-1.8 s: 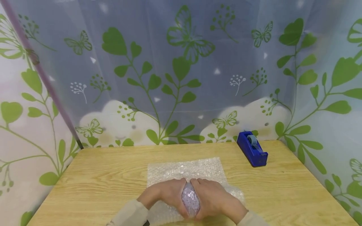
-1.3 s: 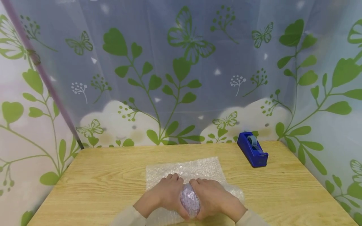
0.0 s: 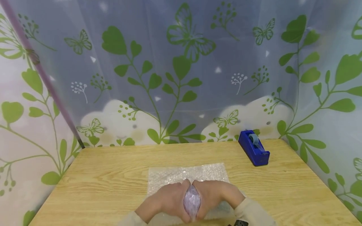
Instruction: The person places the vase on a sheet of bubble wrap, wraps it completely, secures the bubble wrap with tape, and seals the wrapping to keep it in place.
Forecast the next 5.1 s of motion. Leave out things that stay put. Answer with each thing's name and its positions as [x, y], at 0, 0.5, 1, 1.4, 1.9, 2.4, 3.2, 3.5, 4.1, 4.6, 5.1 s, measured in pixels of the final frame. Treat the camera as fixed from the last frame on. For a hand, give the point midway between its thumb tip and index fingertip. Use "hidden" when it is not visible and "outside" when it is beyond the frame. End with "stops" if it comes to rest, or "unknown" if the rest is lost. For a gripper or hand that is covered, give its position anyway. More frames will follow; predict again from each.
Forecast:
purple vase in bubble wrap: [192, 199] [192, 198] [192, 196] [192, 195] [194, 194] [194, 194] [192, 192] [192, 192] [191, 190] [191, 192] [192, 194]
left hand: [190, 201] [190, 200] [189, 199] [189, 199] [192, 197] [193, 198] [190, 187] [190, 187] [186, 188] [185, 191] [187, 196]
right hand: [195, 205] [194, 206] [194, 203] [190, 200] [193, 190] [194, 191] [194, 191] [194, 191] [194, 192] [193, 196] [191, 195]

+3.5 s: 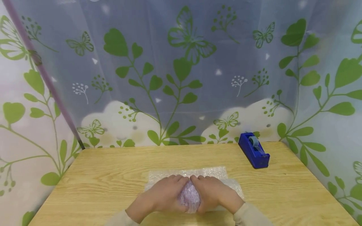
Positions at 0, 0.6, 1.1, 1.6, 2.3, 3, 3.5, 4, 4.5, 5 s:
left hand: [189, 188] [185, 189] [185, 193] [186, 198] [184, 194] [184, 191] [184, 186] stops
right hand: [194, 193] [193, 193] [193, 198] [190, 197] [192, 190] [192, 188] [192, 187] [192, 191] [191, 190] [191, 182]

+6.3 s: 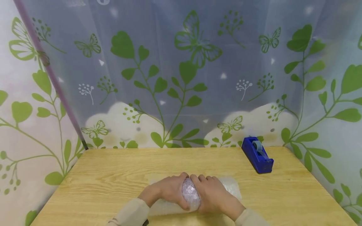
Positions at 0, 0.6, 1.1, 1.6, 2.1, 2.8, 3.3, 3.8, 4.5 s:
right hand: [192, 188] [194, 191] [193, 192] [191, 191] [191, 186] [193, 189] [195, 195] [195, 194] [195, 192]

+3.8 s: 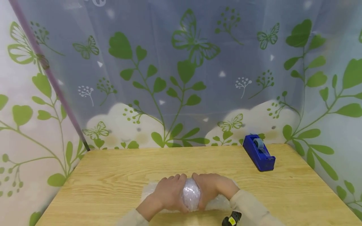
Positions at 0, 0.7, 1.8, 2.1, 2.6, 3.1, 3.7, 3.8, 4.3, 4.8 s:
purple vase in bubble wrap: [191, 195] [192, 192] [192, 189] stops
left hand: [187, 192] [189, 191] [190, 185] stops
right hand: [196, 193] [196, 191] [195, 188] [194, 187] [194, 186] [204, 174] [260, 149] [264, 151] [261, 154] [260, 154]

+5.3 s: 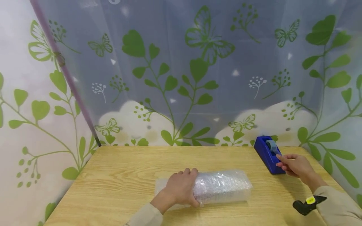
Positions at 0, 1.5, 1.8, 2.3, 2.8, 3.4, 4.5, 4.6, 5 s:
strip of clear tape: hidden [278, 155] [278, 156] [280, 158] [283, 164] [286, 166] [282, 160] [282, 160] [282, 163]
right hand: [272, 156] [278, 156] [280, 158] [283, 165] [279, 167] [288, 164] [277, 164] stops

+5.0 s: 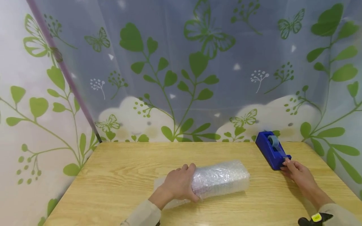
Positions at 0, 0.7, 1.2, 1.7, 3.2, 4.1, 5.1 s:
strip of clear tape: [284, 159] [283, 163] [275, 165] [247, 172] [201, 184] [201, 185] hidden
right hand: [278, 161] [277, 166] [270, 162] [247, 167] [200, 182] [201, 182] [205, 177]

